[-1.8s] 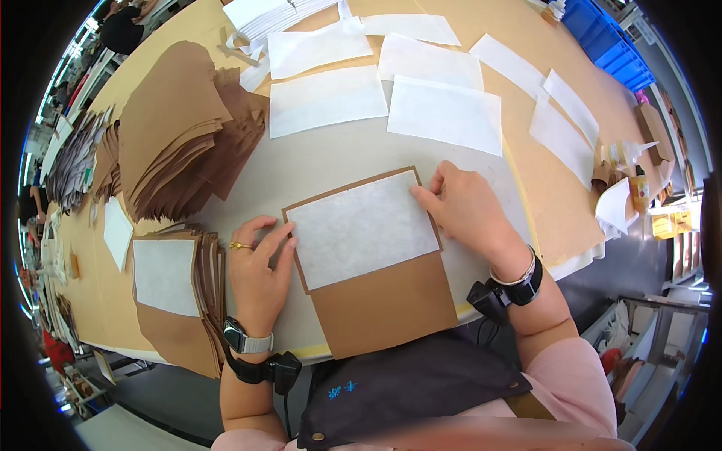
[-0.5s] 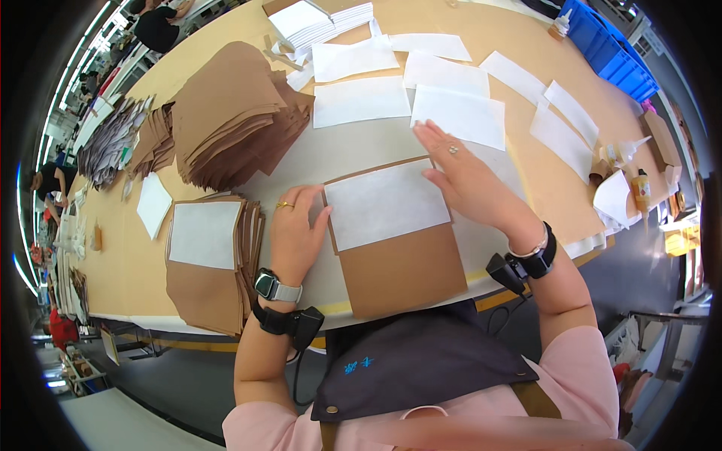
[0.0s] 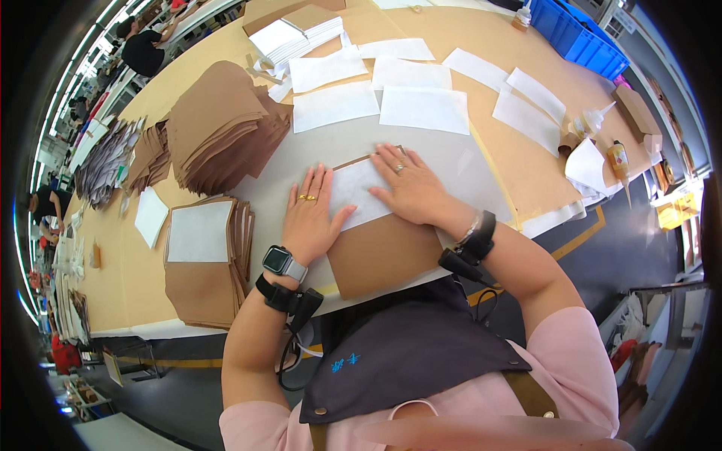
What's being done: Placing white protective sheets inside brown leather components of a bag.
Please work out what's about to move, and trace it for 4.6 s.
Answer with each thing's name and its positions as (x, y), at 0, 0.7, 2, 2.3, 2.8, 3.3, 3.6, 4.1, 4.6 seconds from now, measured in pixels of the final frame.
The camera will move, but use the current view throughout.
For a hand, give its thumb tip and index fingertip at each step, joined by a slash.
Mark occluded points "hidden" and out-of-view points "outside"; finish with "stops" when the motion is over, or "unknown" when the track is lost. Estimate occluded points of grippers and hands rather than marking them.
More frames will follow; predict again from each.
left hand: (349, 208)/(326, 170) (323, 244)/(299, 211) (329, 277)/(325, 247) (326, 282)/(321, 248) (325, 281)/(320, 248) (325, 248)/(318, 216) (413, 256)/(409, 203) stops
right hand: (371, 192)/(372, 156) (422, 233)/(436, 192) (429, 241)/(428, 213) (427, 249)/(428, 217) (427, 250)/(428, 217) (426, 252)/(428, 216) (426, 250)/(428, 217) (427, 249)/(429, 214) (420, 231)/(419, 197)

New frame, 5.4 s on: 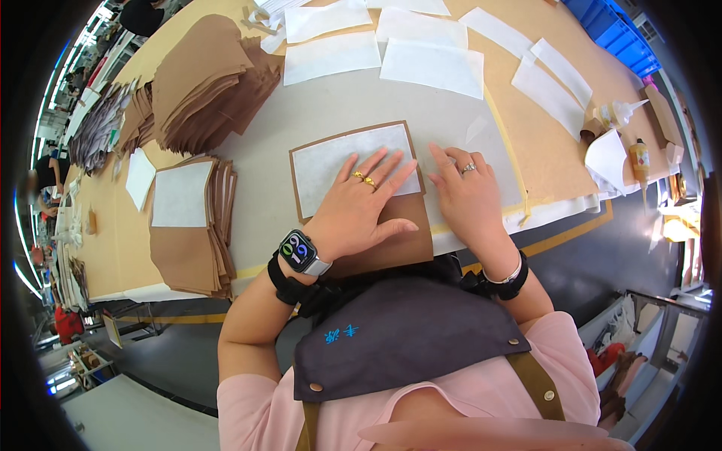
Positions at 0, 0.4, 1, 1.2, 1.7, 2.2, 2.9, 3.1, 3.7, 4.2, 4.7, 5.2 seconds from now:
left hand: (410, 227)/(409, 166) (403, 220)/(400, 164) (380, 211)/(395, 170) (381, 194)/(402, 174) (403, 227)/(398, 161) (411, 239)/(409, 181) (395, 228)/(361, 168) (364, 228)/(328, 172) (370, 239)/(345, 187) (371, 240)/(343, 185) (336, 246)/(323, 228) (336, 246)/(324, 229)
right hand: (432, 178)/(434, 151) (419, 236)/(418, 207) (422, 226)/(422, 205) (420, 224)/(421, 202) (431, 219)/(432, 196) (421, 218)/(423, 184) (428, 213)/(427, 181) (433, 210)/(432, 180) (442, 190)/(440, 161) (398, 182)/(390, 153) (331, 215)/(314, 200) (333, 215)/(325, 206)

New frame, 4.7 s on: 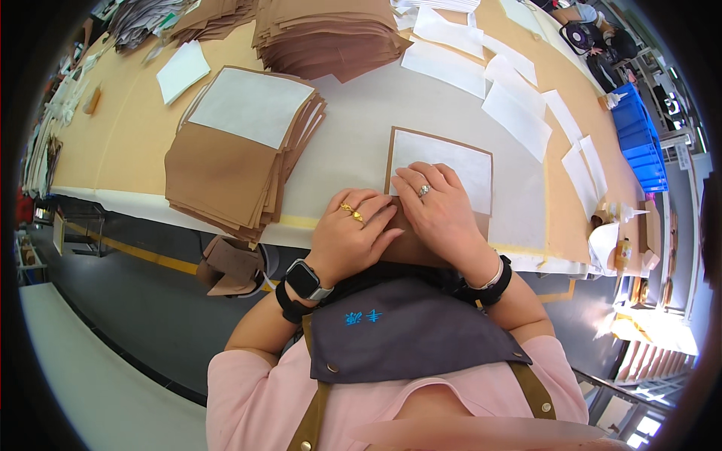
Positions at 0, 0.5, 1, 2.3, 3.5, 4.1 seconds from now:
white protective sheet: (442, 169) (441, 168) (445, 154) (437, 173) stops
left hand: (394, 230)/(393, 209) (395, 230)/(393, 209) (394, 230)/(394, 210) (363, 190)/(388, 172) (450, 199)/(449, 147) (359, 187)/(342, 147)
right hand: (407, 200)/(400, 179) (406, 200)/(405, 189) (459, 144)/(459, 144) (404, 218)/(396, 196) (432, 194)/(432, 165) (436, 194)/(438, 162)

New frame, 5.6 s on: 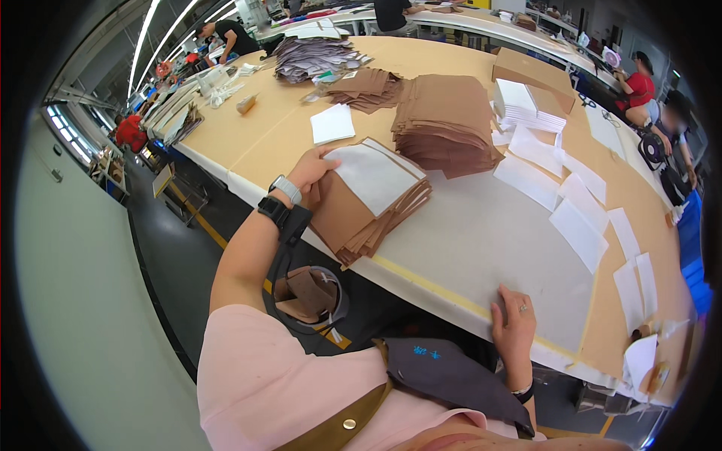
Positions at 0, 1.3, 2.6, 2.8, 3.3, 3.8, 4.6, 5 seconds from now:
brown leather panel: (444, 104) (451, 101) (475, 184) (499, 260) (500, 275) (491, 270) stops
white protective sheet: (536, 150) (536, 150) (536, 150) (536, 150) (536, 150) (532, 150) (549, 132) (534, 268)
left hand: (343, 159)/(343, 150) (450, 120)/(452, 112) (485, 241)/(485, 234) (471, 303)/(470, 291) (495, 279)/(508, 247) (513, 269)/(520, 236) (519, 205)/(497, 162) (521, 266)/(540, 234)
right hand: (498, 307)/(503, 286) (485, 302)/(487, 285) (507, 289)/(524, 258) (493, 305)/(500, 273) (499, 333)/(512, 299) (532, 165)/(533, 166) (567, 150)/(558, 143) (580, 279)/(583, 246)

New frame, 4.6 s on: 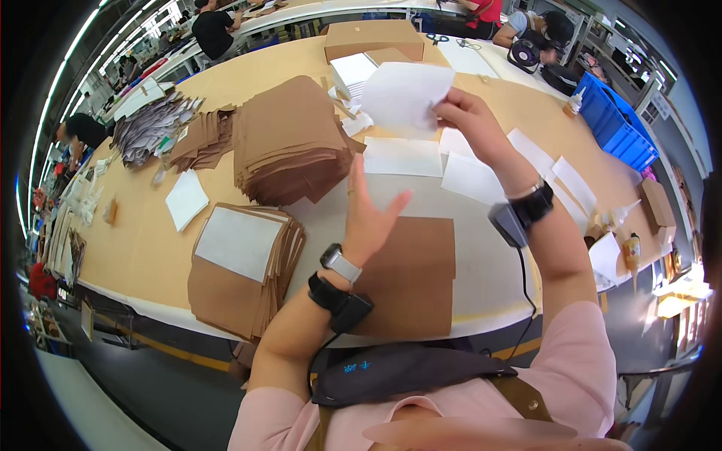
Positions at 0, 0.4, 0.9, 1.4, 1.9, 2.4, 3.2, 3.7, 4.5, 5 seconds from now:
white protective sheet: (406, 97) (449, 267) (436, 293) (473, 205) (469, 203) (412, 234) (411, 242) stops
left hand: (404, 191)/(360, 156) (433, 269)/(439, 221) (392, 327)/(404, 295) (415, 308)/(420, 261) (426, 301)/(415, 249) (377, 237)/(378, 227) (356, 238)/(350, 233) stops
right hand: (435, 107)/(421, 103) (508, 247)/(495, 206) (463, 290)/(455, 275) (501, 207)/(495, 205) (490, 199)/(479, 194) (447, 229)/(442, 226) (444, 241)/(438, 243) (443, 244)/(436, 244) unknown

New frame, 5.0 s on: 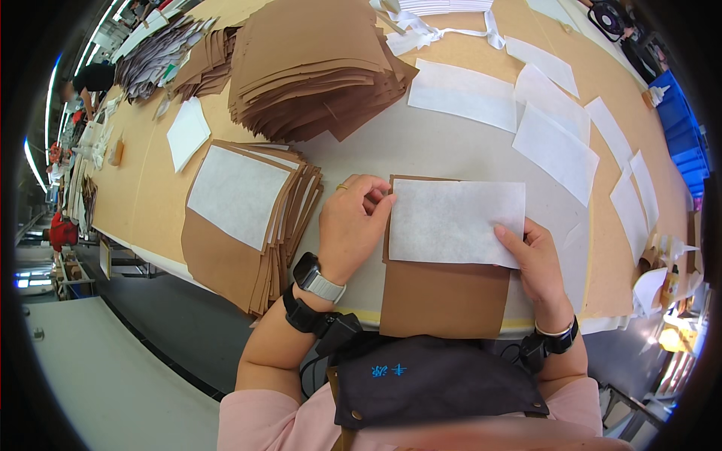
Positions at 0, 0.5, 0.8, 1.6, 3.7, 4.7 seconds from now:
left hand: (391, 200)/(385, 188) (389, 199)/(382, 185) (386, 199)/(379, 187) (385, 198)/(377, 186) (381, 189)/(373, 176) (380, 189)/(373, 175)
right hand: (498, 227)/(488, 221) (501, 225)/(492, 228) (515, 211)/(507, 222) (503, 210)/(509, 221) (473, 316)/(495, 276) (472, 328)/(496, 274)

